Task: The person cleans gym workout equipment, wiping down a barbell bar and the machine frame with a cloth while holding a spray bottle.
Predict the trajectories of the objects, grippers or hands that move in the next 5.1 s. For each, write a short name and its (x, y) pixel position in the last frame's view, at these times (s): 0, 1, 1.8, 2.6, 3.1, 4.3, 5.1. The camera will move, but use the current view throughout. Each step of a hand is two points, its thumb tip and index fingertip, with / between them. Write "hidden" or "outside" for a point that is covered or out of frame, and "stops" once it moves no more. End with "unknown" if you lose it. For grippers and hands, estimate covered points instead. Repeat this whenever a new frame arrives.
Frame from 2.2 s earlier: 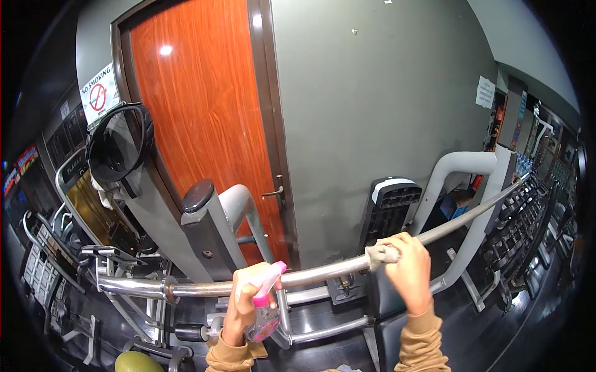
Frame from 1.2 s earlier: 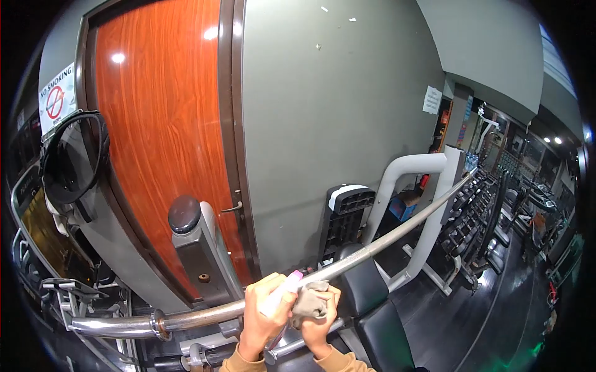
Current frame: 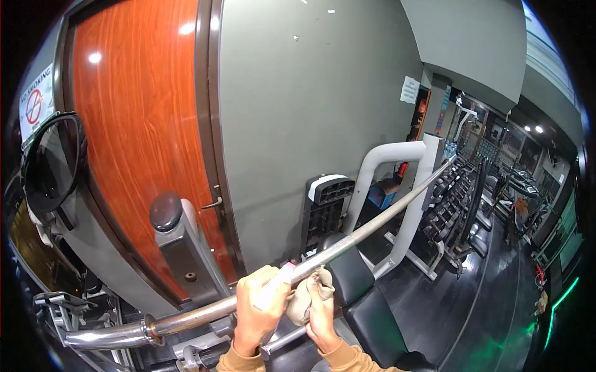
clear spray bottle with pink nozzle: (277, 286) (322, 281) (319, 283) (319, 284) (320, 286) (321, 282) (323, 280)
beige cleaning cloth: (309, 297) (351, 234) (350, 244) (359, 242) (373, 244) (366, 256) (341, 253)
left hand: (285, 277)/(285, 282) (332, 244)/(332, 259) (332, 247)/(332, 259) (329, 252)/(337, 250) (329, 250)/(334, 254) stops
right hand: (310, 281)/(314, 268) (351, 240)/(349, 229) (348, 252)/(340, 244) (354, 247)/(356, 235) (379, 236)/(381, 232) (374, 243)/(372, 245) (337, 254)/(332, 243)

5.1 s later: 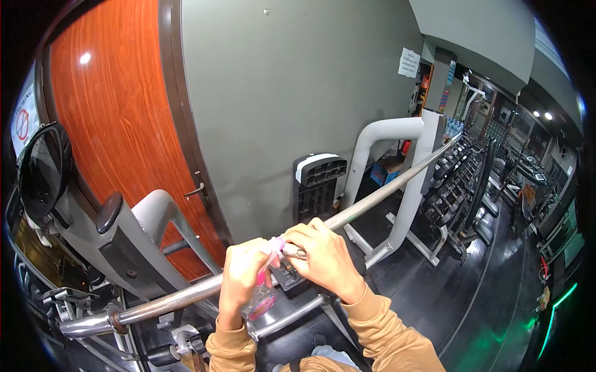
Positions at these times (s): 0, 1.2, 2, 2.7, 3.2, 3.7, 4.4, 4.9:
clear spray bottle with pink nozzle: (262, 286) (328, 267) (329, 254) (336, 249) (330, 253) stops
beige cleaning cloth: (294, 253) (374, 218) (371, 205) (376, 202) (380, 204) (378, 213) (364, 234) (340, 251)
left hand: (267, 248)/(279, 260) (346, 217)/(337, 236) (328, 215)/(332, 231) (334, 222)/(334, 233) (323, 214)/(331, 231) (328, 215)/(333, 232) stops
right hand: (290, 253)/(284, 241) (368, 211)/(364, 202) (370, 211)/(366, 197) (375, 209)/(372, 195) (377, 209)/(375, 195) (374, 217)/(372, 203) (377, 218)/(372, 213) (345, 239)/(339, 231)

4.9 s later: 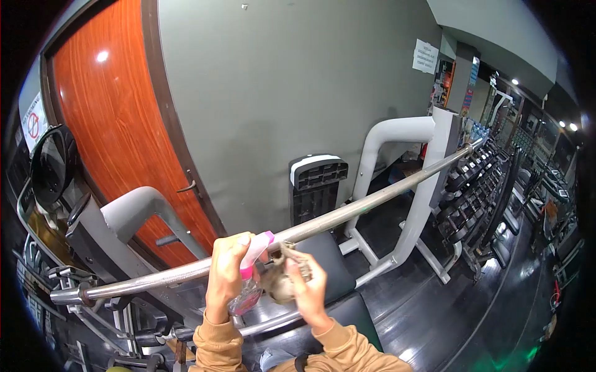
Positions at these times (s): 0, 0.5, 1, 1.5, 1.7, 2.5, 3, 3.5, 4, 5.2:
clear spray bottle with pink nozzle: (249, 280) (248, 279) (253, 279) (252, 282) (260, 276) (293, 255) stops
beige cleaning cloth: (282, 274) (280, 270) (346, 216) (360, 203) (324, 223) (373, 203) (373, 212) (362, 224) (353, 235) (333, 252)
left hand: (245, 234)/(264, 254) (246, 234)/(264, 255) (256, 237)/(268, 254) (257, 236)/(269, 257) (263, 227)/(276, 251) (301, 210)/(312, 227) (307, 211)/(313, 234) (306, 210)/(313, 234) (307, 212)/(312, 234) (301, 203)/(311, 228)
right hand: (288, 262)/(287, 251) (291, 254)/(294, 251) (343, 221)/(339, 204) (359, 205)/(353, 196) (327, 224)/(319, 214) (374, 205)/(361, 190) (372, 218)/(368, 199) (364, 229)/(363, 213) (354, 232)/(357, 222) (334, 236)/(341, 227)

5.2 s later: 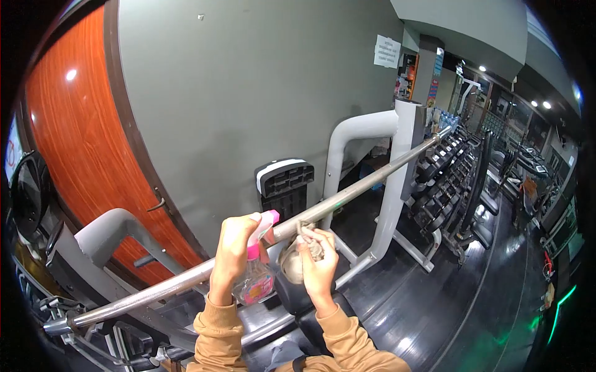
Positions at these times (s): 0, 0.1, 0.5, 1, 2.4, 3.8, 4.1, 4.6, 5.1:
clear spray bottle with pink nozzle: (254, 266) (255, 267) (289, 263) (298, 251) (311, 215) (315, 211) (318, 211) (317, 212) (323, 205)
beige cleaning cloth: (300, 258) (304, 263) (357, 262) (371, 237) (354, 187) (350, 201) (340, 231) (348, 213) (368, 204)
left hand: (255, 213)/(271, 237) (254, 213)/(268, 237) (319, 204)/(315, 226) (328, 195)/(319, 215) (322, 207)/(318, 221) (323, 200)/(322, 219) (325, 201)/(324, 219) (326, 199)/(324, 221) (330, 194)/(328, 217)
right hand: (299, 242)/(305, 232) (301, 250)/(306, 236) (363, 244)/(362, 233) (369, 222)/(374, 212) (357, 191)/(350, 184) (353, 203)/(359, 201) (332, 222)/(336, 218) (357, 204)/(359, 203) (377, 191)/(381, 191)

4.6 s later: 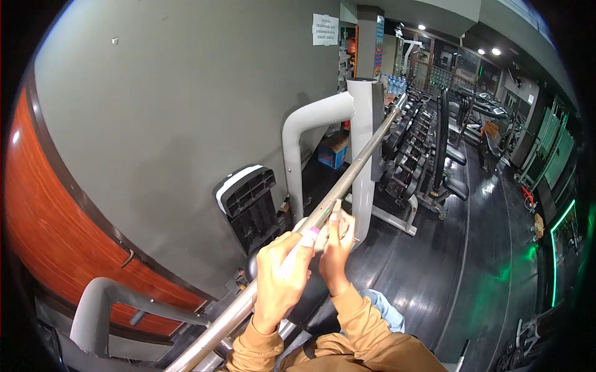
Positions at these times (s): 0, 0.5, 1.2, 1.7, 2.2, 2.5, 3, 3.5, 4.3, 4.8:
clear spray bottle with pink nozzle: (300, 251) (305, 242) (328, 215) (330, 234) (329, 232) (336, 234) (336, 234) (336, 234) (332, 240) (363, 218)
beige cleaning cloth: (328, 226) (349, 213) (349, 181) (359, 174) (337, 199) (364, 162) (347, 189) (358, 189) (322, 232) (375, 199)
left hand: (307, 237)/(310, 256) (310, 230)/(313, 251) (337, 194)/(331, 218) (315, 197)/(325, 216) (305, 208)/(309, 220) (314, 207)/(314, 220) (314, 206)/(315, 217) (319, 206)/(316, 218) (310, 211)/(315, 219) (354, 182)/(352, 198)
right hand: (336, 215)/(337, 211) (355, 196)/(358, 194) (349, 185)/(344, 175) (360, 180)/(356, 170) (342, 207)/(336, 200) (365, 165)/(361, 161) (355, 201)/(347, 191) (358, 182)/(359, 174) (329, 211)/(324, 213) (372, 186)/(369, 184)

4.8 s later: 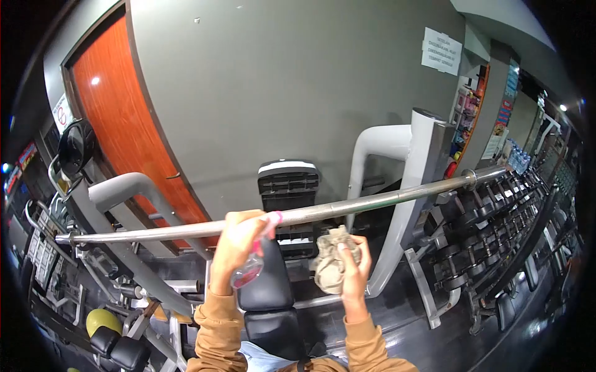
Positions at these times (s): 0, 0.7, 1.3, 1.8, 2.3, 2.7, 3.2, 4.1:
clear spray bottle with pink nozzle: (252, 256) (298, 237) (294, 228) (292, 233) stops
beige cleaning cloth: (334, 260) (363, 200) (369, 199) (404, 200) (377, 212) (338, 230) (348, 234) (339, 245)
left hand: (266, 217)/(273, 234) (317, 194)/(321, 216) (263, 178)/(309, 197) (269, 179)/(307, 207) (271, 180)/(306, 211) (270, 180)/(305, 210) (279, 180)/(312, 210) (280, 185)/(308, 214)
right hand: (340, 245)/(343, 240) (360, 202)/(364, 195) (365, 199)/(365, 194) (400, 200)/(401, 191) (377, 211)/(378, 198) (339, 229)/(339, 216) (367, 215)/(367, 211) (352, 226)/(352, 223)

